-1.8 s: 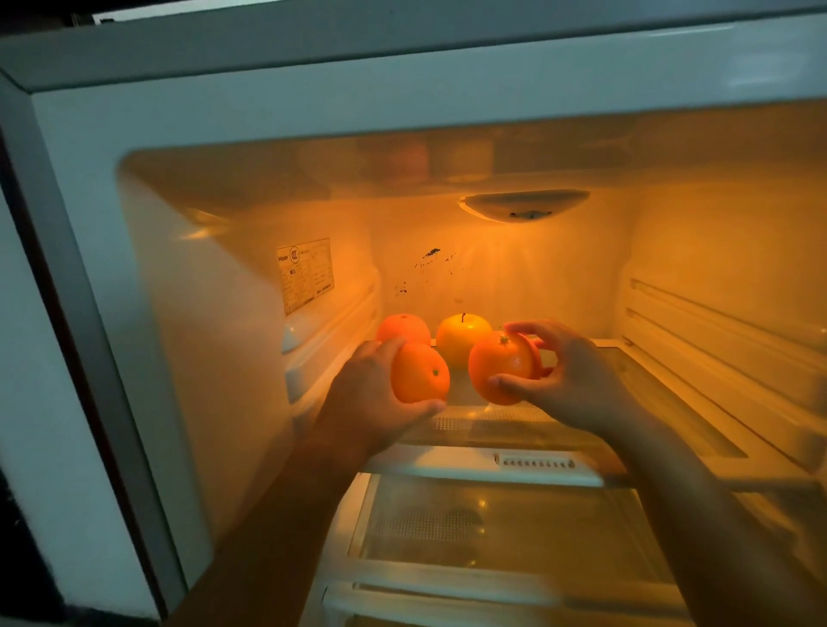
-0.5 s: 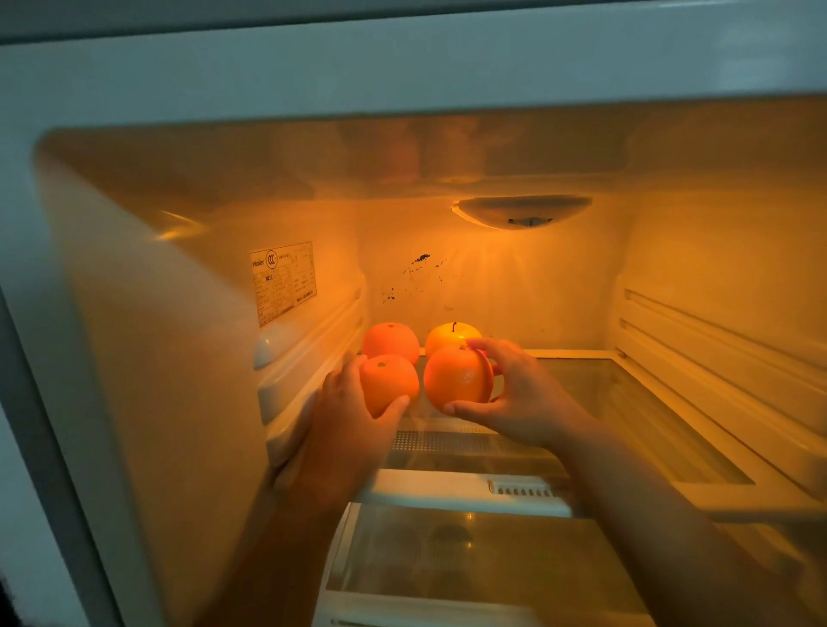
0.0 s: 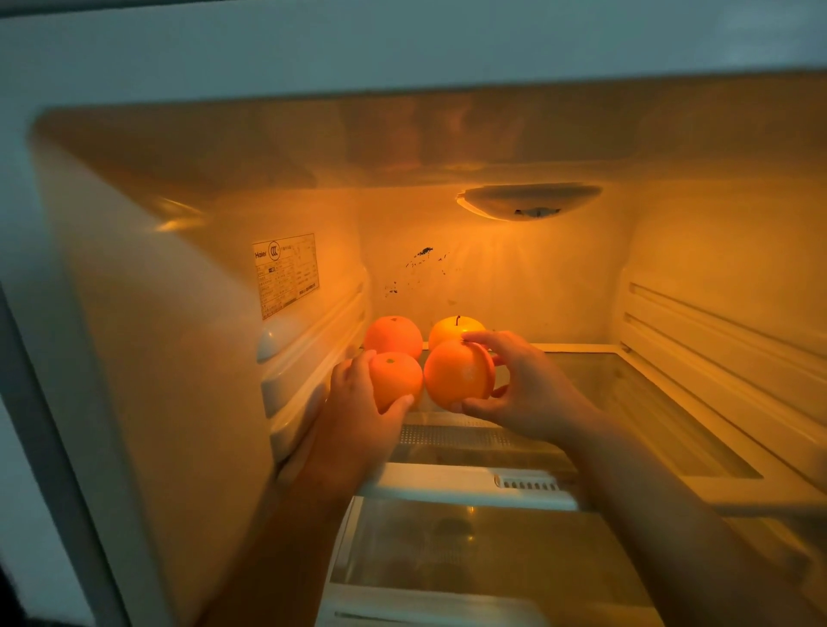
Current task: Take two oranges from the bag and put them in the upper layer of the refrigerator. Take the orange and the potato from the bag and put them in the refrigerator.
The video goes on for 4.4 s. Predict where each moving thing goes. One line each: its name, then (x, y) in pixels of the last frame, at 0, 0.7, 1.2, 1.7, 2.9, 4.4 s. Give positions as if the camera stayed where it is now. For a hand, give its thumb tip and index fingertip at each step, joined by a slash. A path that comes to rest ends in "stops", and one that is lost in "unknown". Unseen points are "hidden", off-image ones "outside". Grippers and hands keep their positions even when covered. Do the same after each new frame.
left hand: (408, 390)/(371, 339) (418, 464)/(403, 404) outside unknown
right hand: (450, 408)/(458, 330) (514, 452)/(525, 396) outside unknown

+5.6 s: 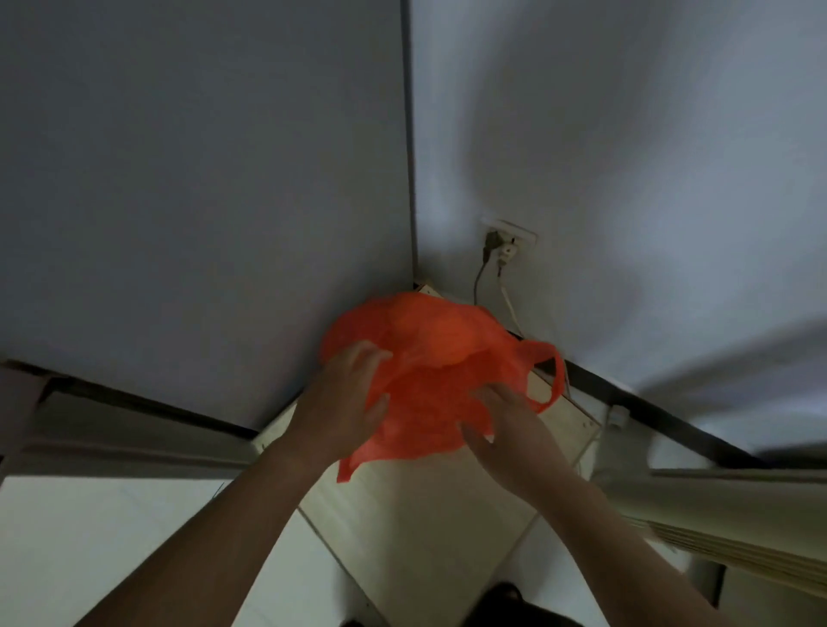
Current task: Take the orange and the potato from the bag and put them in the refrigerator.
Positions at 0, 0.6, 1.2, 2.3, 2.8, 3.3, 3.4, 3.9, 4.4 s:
orange: (447, 344) (447, 344) (447, 344) (445, 370) (438, 362) (440, 432) (444, 434) (457, 445) (464, 469)
red plastic bag: (429, 375) (435, 394) (439, 387) (432, 392) (433, 396) (436, 404) (435, 406) (434, 414) (437, 449)
left hand: (386, 396)/(387, 357) (397, 368)/(396, 355) (405, 344)/(408, 338) (391, 345)/(393, 351) (394, 351)/(395, 358) (400, 369)/(399, 370) (403, 382)/(400, 385) (394, 397)/(396, 389) (457, 483)/(446, 452)
right hand: (457, 421)/(460, 389) (435, 418)/(435, 378) (445, 415)/(443, 376) (430, 429)/(423, 404) (435, 396)/(434, 354) (433, 463)/(438, 412) (435, 469)/(444, 412) (449, 475)/(464, 424) (466, 523)/(480, 445)

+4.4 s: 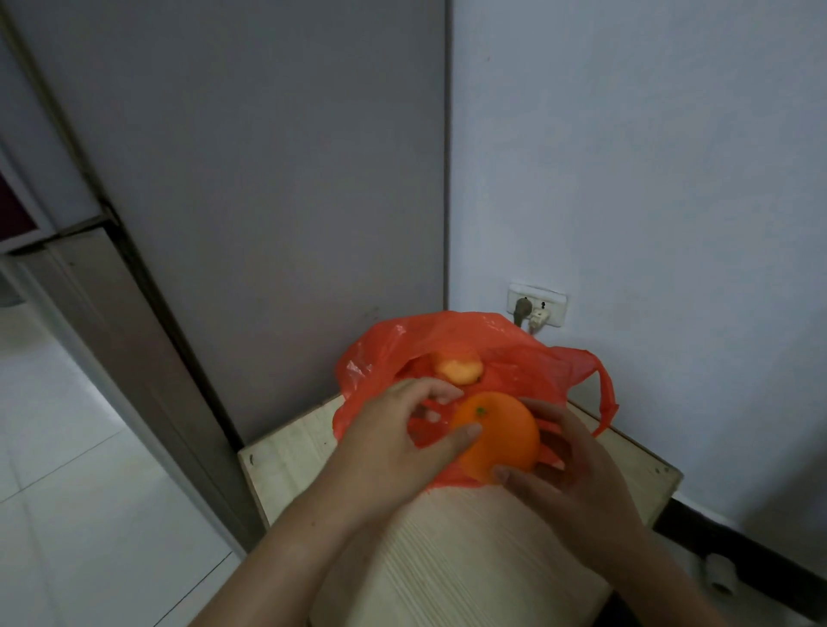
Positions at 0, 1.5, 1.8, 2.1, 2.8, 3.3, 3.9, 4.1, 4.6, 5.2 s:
orange: (494, 437) (380, 343) (393, 361) (385, 377) (386, 388) (385, 410) (387, 417) (388, 400) (366, 244) hidden
yellow potato: (459, 368) (459, 368) (451, 378) (454, 392) (451, 388) (454, 382) (454, 408) (452, 399) (575, 303) hidden
red plastic bag: (459, 385) (456, 392) (459, 415) (452, 429) (445, 427) (430, 408) stops
left hand: (483, 430)/(470, 397) (394, 365)/(379, 309) (407, 384)/(394, 328) (399, 404)/(393, 342) (398, 416)/(393, 355) (401, 443)/(387, 380) (410, 460)/(397, 385) (407, 446)/(399, 371) (408, 362)/(387, 257) unknown
right hand: (495, 484)/(513, 403) (447, 329)/(441, 316) (444, 355)/(436, 335) (459, 374)/(454, 333) (453, 388)/(449, 351) (458, 417)/(454, 359) (445, 431)/(450, 371) (438, 423)/(454, 372) (532, 329)/(557, 260) unknown

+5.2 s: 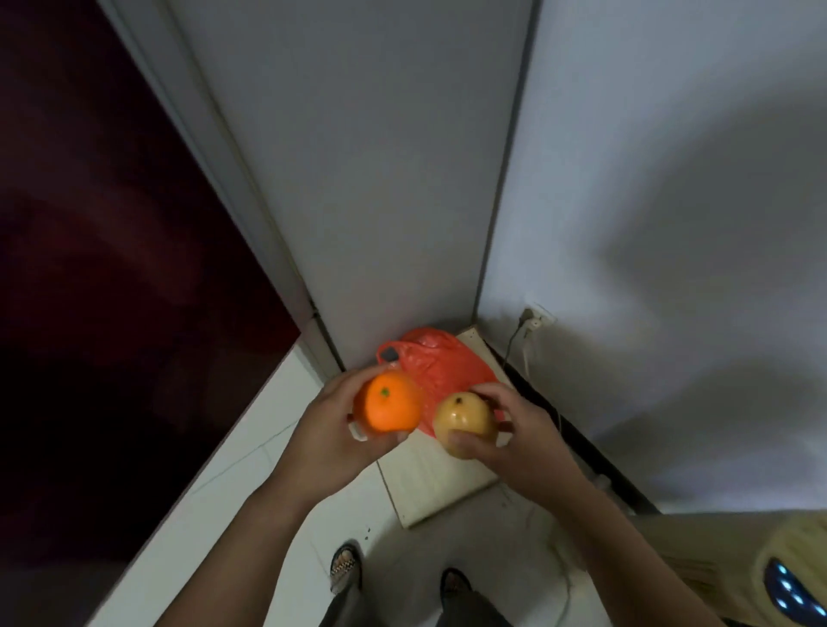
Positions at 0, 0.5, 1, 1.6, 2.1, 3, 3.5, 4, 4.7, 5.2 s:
orange: (389, 402) (202, 599) outside outside outside outside (45, 131) (166, 102) (225, 138) (223, 129)
yellow potato: (464, 423) (314, 537) outside outside outside outside (69, 151) (173, 130) (255, 183) (256, 176)
left hand: (409, 439)/(393, 367) (241, 622)/(162, 568) outside outside outside outside (6, 136)/(43, 99) (143, 108)/(163, 71) (210, 143)/(227, 112) (203, 131)/(228, 106)
right hand: (449, 442)/(465, 395) (300, 572)/(294, 506) outside outside outside outside (53, 150)/(74, 129) (162, 126)/(183, 115) (243, 171)/(267, 174) (255, 171)/(268, 179)

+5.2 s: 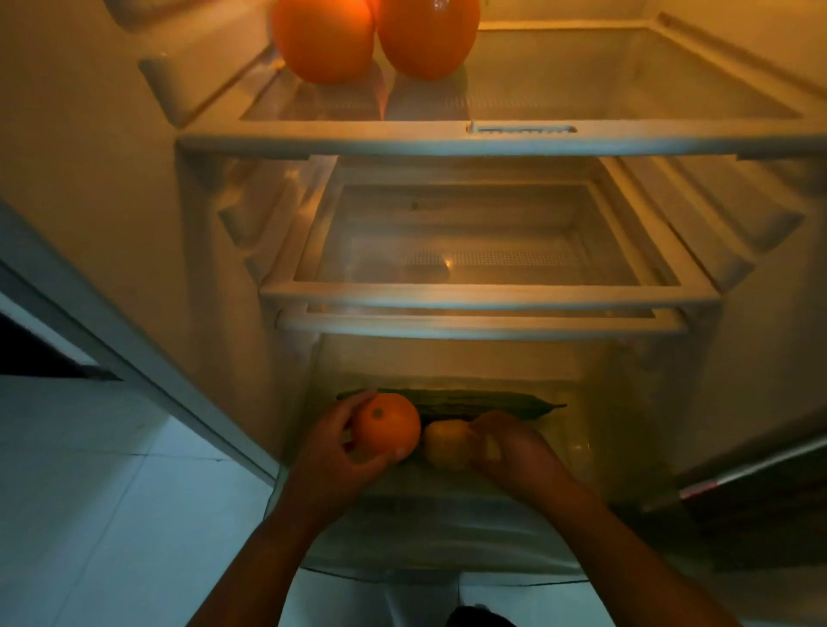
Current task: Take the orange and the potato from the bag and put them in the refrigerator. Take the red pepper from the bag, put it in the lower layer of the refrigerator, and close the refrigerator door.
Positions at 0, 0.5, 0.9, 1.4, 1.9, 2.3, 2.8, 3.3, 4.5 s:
orange: (385, 427) (383, 348) (443, 238) (509, 3) (401, 47) (311, 33) (308, 49) (308, 49) hidden
left hand: (405, 458)/(379, 389) (399, 399)/(376, 293) (468, 291)/(451, 136) (372, 35)/outside (382, 51)/outside (314, 48)/outside (292, 30)/outside (455, 417)/(473, 339) unknown
right hand: (471, 439)/(473, 434) (469, 395)/(471, 346) (464, 313)/(483, 175) (503, 44)/outside (397, 63)/outside (355, 65)/outside (447, 87)/outside (564, 523)/(584, 467) unknown

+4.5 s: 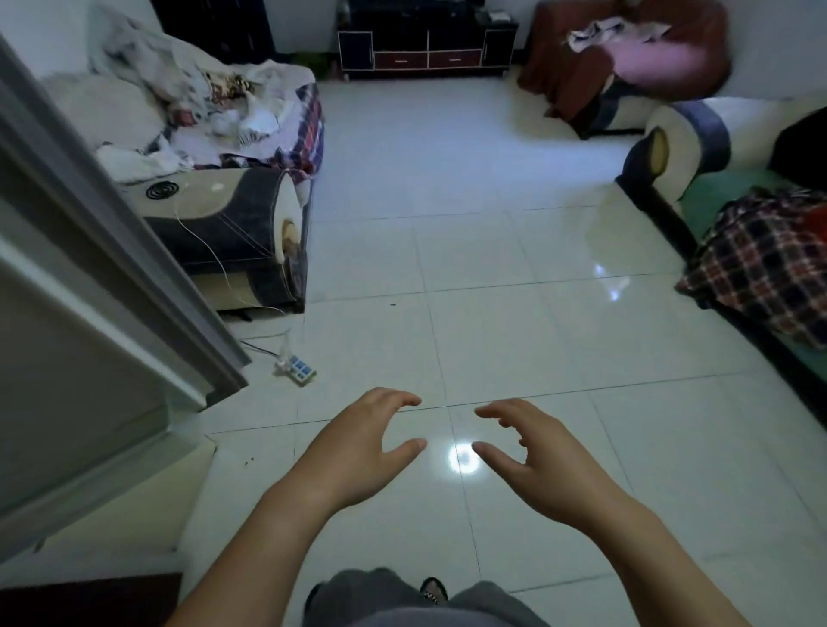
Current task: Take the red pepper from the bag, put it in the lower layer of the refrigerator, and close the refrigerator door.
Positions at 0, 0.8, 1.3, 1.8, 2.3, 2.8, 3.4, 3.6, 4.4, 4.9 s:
red plastic bag: hidden outside outside outside outside outside outside (1, 444) (1, 419) outside
left hand: (429, 435)/(425, 393) (350, 216)/(341, 209) (226, 182)/(209, 184) (111, 219)/(91, 233) outside outside outside outside outside outside
right hand: (472, 441)/(468, 406) (374, 200)/(371, 198) (251, 167)/(241, 173) (133, 211)/(122, 223) outside outside outside outside outside outside

